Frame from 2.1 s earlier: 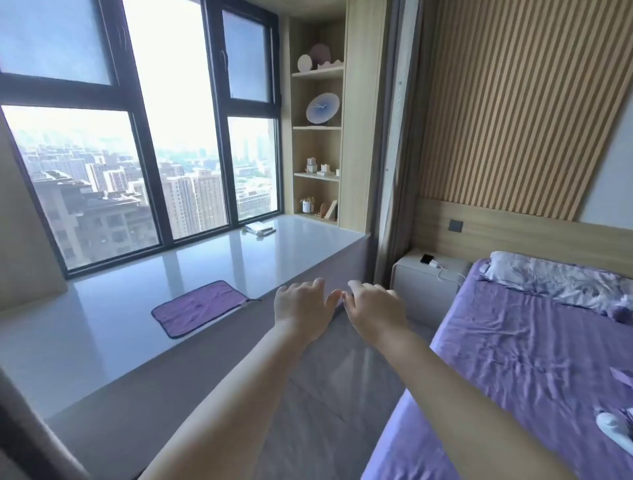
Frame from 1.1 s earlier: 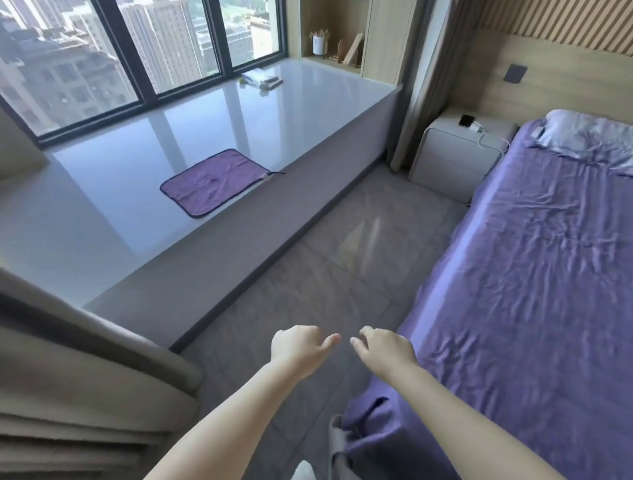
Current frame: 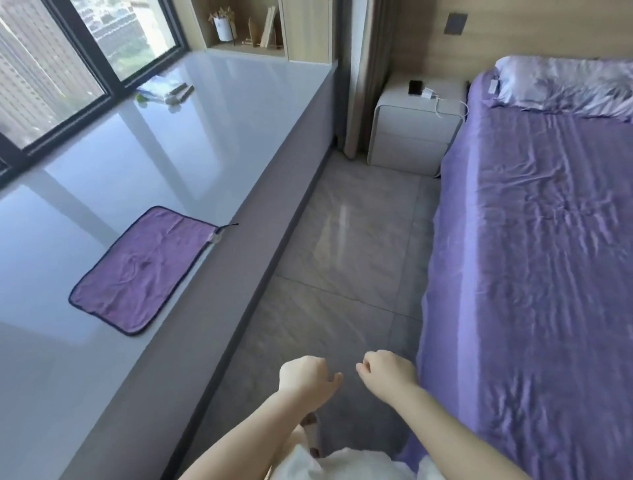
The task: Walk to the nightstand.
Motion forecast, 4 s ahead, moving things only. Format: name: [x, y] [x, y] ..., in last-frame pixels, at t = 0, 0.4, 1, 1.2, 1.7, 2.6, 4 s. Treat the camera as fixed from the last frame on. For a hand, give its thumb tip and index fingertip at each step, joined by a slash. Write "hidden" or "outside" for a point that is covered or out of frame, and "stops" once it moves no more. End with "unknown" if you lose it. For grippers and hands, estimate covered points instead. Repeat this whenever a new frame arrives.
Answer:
left hand: [339, 369]/[319, 383] [337, 311]/[318, 322] [381, 221]/[370, 228] [386, 201]/[376, 211] [384, 148]/[377, 157] [419, 95]/[413, 104] [433, 56]/[424, 65]
right hand: [361, 359]/[369, 367] [366, 307]/[376, 313] [402, 222]/[408, 230] [410, 202]/[415, 211] [410, 145]/[415, 155] [440, 97]/[447, 101] [448, 58]/[454, 57]

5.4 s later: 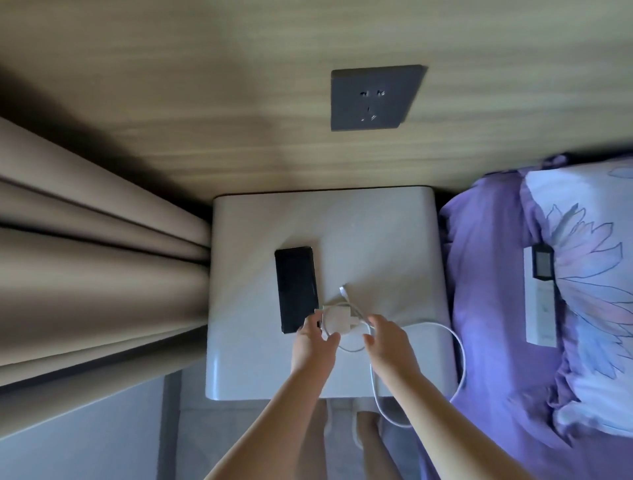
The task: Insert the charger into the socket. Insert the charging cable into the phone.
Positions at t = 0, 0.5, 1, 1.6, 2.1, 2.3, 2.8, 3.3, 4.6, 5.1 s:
white charger plug: [337, 319] [352, 318] [364, 297] [362, 265] [371, 173] [378, 136] [371, 129] [373, 121] stops
white charging cable: [425, 325] [427, 326] [387, 368] [380, 368] [372, 320] [380, 306] [374, 302] [366, 314] [377, 311] [338, 316]
left hand: [335, 332]/[325, 314] [330, 316]/[332, 316] [330, 293]/[332, 277] [369, 256]/[365, 253] [355, 190]/[366, 176] [364, 184]/[374, 161] [362, 227]/[367, 231] [358, 243]/[373, 247] [401, 338]/[429, 346] [342, 388]/[351, 384]
right hand: [365, 329]/[367, 317] [371, 330]/[362, 333] [397, 316]/[388, 319] [372, 288]/[370, 290] [375, 191]/[370, 186] [380, 151]/[371, 162] [370, 139]/[369, 146] [375, 124]/[367, 134] [408, 320]/[380, 318] [357, 339]/[377, 291]

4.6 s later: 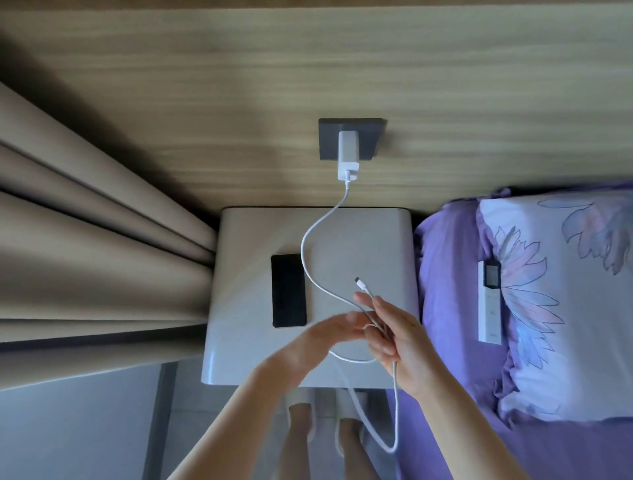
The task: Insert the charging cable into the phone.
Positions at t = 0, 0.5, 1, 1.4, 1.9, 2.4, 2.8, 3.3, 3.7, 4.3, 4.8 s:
white charging cable: [351, 305] [317, 313] [336, 303] [330, 290] [332, 284] [313, 294] [201, 441] hidden hidden hidden hidden
black smartphone: [289, 290] [289, 290] [289, 290] [289, 290] [292, 289] [266, 312] [269, 377] hidden hidden hidden hidden
left hand: [361, 315]/[384, 325] [316, 358]/[323, 353] [301, 360]/[305, 357] [275, 302]/[267, 301] [297, 301]/[269, 297] [265, 315]/[275, 312] [242, 432]/[300, 394] unknown
right hand: [367, 302]/[349, 303] [331, 321]/[351, 287] [299, 308]/[289, 320] [324, 318]/[311, 317] [318, 307]/[305, 309] [285, 336]/[283, 356] outside unknown

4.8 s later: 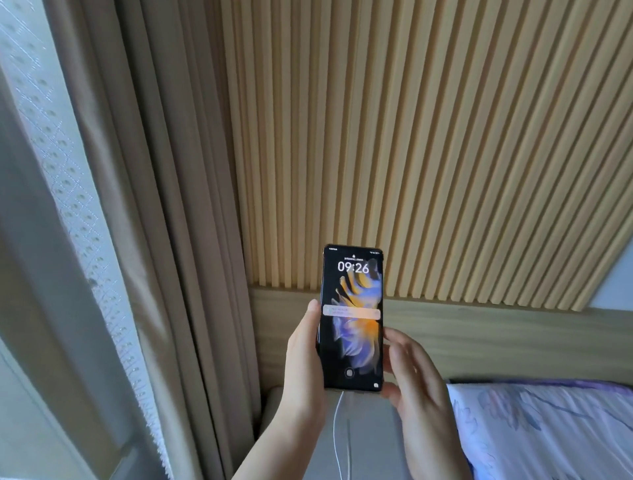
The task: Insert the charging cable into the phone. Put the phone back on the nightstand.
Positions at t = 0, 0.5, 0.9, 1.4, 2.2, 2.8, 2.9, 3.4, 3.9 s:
white charging cable: [336, 435] [367, 400] stops
black smartphone: [352, 318] [387, 270] [408, 260] [411, 256] [374, 321] [321, 414] [316, 425] [309, 464] [313, 457]
left hand: [320, 302]/[353, 306] [360, 262]/[392, 260] [379, 257]/[417, 256] [385, 249]/[420, 249] [364, 305]/[379, 313] [306, 411]/[317, 404] [302, 423]/[313, 416] [297, 463]/[306, 456] [298, 463]/[311, 455]
right hand: [392, 350]/[373, 333] [424, 301]/[410, 272] [447, 287]/[436, 260] [447, 277]/[437, 252] [398, 334]/[388, 318] [335, 422]/[329, 411] [332, 440]/[323, 424] outside/[316, 467] [328, 477]/[315, 461]

